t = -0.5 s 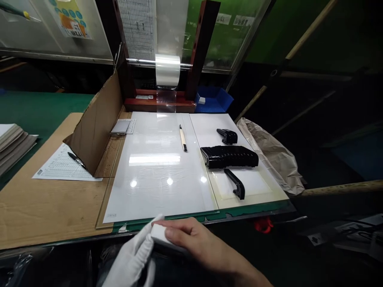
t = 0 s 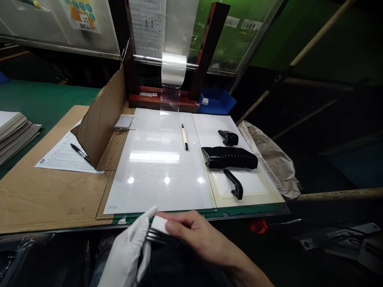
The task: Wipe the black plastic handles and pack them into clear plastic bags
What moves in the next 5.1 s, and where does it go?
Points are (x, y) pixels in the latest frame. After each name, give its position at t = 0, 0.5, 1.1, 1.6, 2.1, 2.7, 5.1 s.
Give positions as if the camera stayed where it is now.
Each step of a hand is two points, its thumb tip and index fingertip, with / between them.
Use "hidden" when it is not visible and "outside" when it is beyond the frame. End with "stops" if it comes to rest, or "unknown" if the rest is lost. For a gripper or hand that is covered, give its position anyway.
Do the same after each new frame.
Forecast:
black plastic handle: (160, 238) (147, 237) (149, 229) (146, 233) (140, 241) (135, 240) (171, 219)
white wiping sponge: (163, 226) (161, 213) (169, 201) (170, 206) (157, 224) (152, 221) (124, 171)
left hand: (147, 218)/(147, 208) (149, 214)/(160, 226) (157, 227)/(158, 225) (154, 226)/(159, 226) (163, 228)/(157, 222) (150, 219)/(151, 211) (192, 203)/(189, 206)
right hand: (168, 221)/(157, 211) (165, 218)/(153, 205) (167, 216)/(156, 203) (170, 215)/(161, 200) (159, 252)/(147, 236) (152, 232)/(137, 225) (255, 240)/(251, 245)

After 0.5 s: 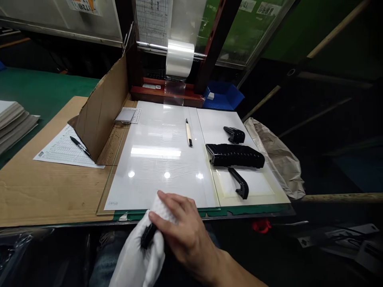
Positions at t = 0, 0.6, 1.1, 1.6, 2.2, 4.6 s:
black plastic handle: (148, 234) (150, 225) (147, 230) (142, 239) (136, 237) (175, 218)
white wiping sponge: (163, 210) (171, 198) (172, 203) (159, 222) (154, 218) (125, 166)
left hand: (150, 212)/(162, 224) (158, 224)/(159, 222) (156, 224)/(161, 223) (165, 227)/(159, 220) (152, 218)/(153, 208) (198, 204)/(193, 205)
right hand: (168, 217)/(156, 203) (169, 214)/(159, 201) (174, 214)/(164, 198) (162, 254)/(150, 237) (155, 232)/(138, 224) (259, 240)/(253, 245)

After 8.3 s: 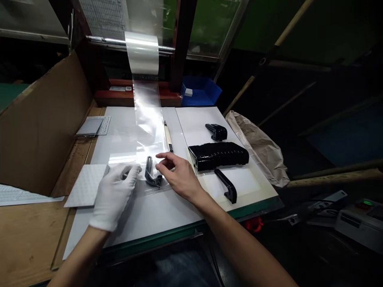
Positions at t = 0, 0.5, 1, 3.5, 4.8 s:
black plastic handle: (227, 185) (227, 185) (227, 185) (131, 286) (133, 266)
white wiping sponge: (86, 185) (86, 185) (86, 185) (149, 255) (146, 227)
left hand: (140, 165)/(140, 173) (135, 167)/(129, 162) (242, 196)/(225, 184) (140, 270)/(136, 250) (118, 254)/(140, 241)
right hand: (159, 164)/(156, 157) (170, 173)/(165, 173) (248, 234)/(238, 220) outside/(134, 271) (143, 254)/(135, 236)

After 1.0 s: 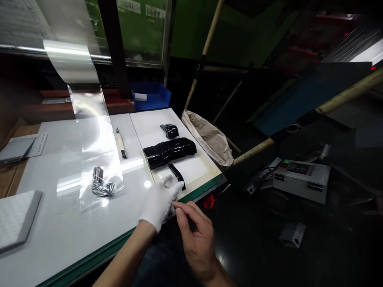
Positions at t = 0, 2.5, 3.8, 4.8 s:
black plastic handle: (178, 175) outside (78, 286) (87, 285)
white wiping sponge: (17, 219) (94, 267) (95, 241) (107, 236)
left hand: (182, 182)/(174, 176) (82, 286)/(83, 269) (48, 280)/(88, 257) (59, 263)/(89, 241)
right hand: (178, 211)/(170, 203) outside (77, 267)/(68, 253) (102, 254)/(83, 242)

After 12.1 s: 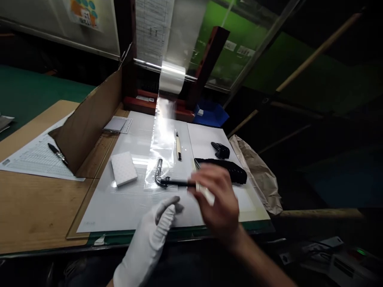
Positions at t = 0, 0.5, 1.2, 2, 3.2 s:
black plastic handle: (178, 183) (164, 160) (165, 174) stops
clear plastic bag film: (162, 143) (162, 144) (163, 149) (159, 157) (159, 168)
cream utility knife: (178, 146) (178, 146) (178, 146) (178, 146) (163, 136)
left hand: (179, 207)/(179, 198) (150, 189)/(150, 178) (152, 200)/(144, 208) (169, 171)/(166, 168) (158, 147)/(156, 127)
right hand: (190, 187)/(187, 180) (159, 146)/(159, 146) (172, 202)/(172, 203) (181, 186)/(179, 184) (167, 135)/(162, 136)

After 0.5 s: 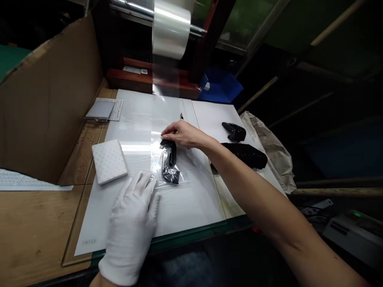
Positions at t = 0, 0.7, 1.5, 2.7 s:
black plastic handle: (171, 151) (175, 171) stops
clear plastic bag film: (166, 132) (168, 139) (164, 148) (163, 159)
cream utility knife: (181, 117) (181, 117) (181, 117) (165, 121)
left hand: (159, 192)/(157, 177) (164, 207)/(155, 218) (181, 168)/(175, 162) (161, 136)/(155, 109)
right hand: (162, 135)/(162, 135) (189, 205)/(189, 207) (200, 187)/(196, 184) (171, 119)/(164, 121)

